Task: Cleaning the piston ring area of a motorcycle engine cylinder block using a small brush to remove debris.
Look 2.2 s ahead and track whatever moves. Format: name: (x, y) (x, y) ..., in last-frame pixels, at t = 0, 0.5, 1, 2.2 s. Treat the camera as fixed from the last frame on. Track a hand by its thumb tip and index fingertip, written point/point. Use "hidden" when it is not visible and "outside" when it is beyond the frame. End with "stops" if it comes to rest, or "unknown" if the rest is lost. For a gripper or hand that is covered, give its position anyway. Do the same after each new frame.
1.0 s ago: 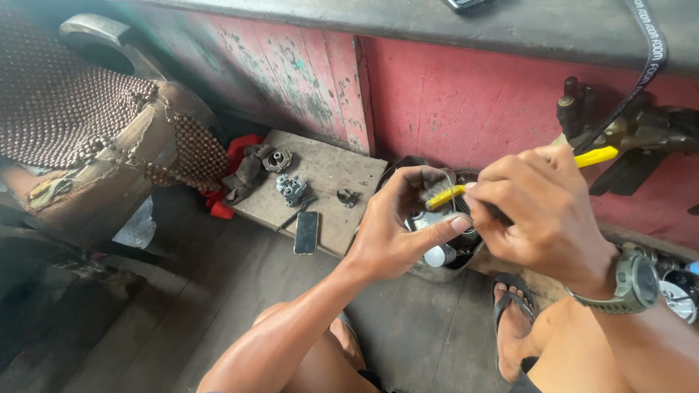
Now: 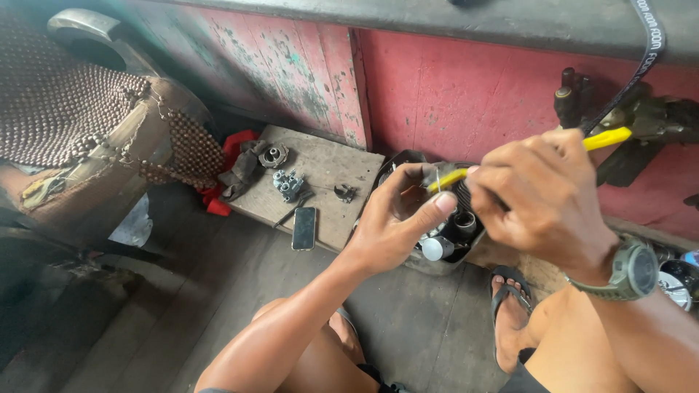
small yellow-handled brush: (529, 158) (538, 157) (556, 149) (567, 147)
left hand: (448, 200)/(440, 179) (431, 188)/(442, 177) (425, 187)/(446, 182) (418, 188)/(447, 183)
right hand: (471, 175)/(477, 180) (478, 171)/(482, 180) (485, 156)/(494, 169) (500, 148)/(507, 160)

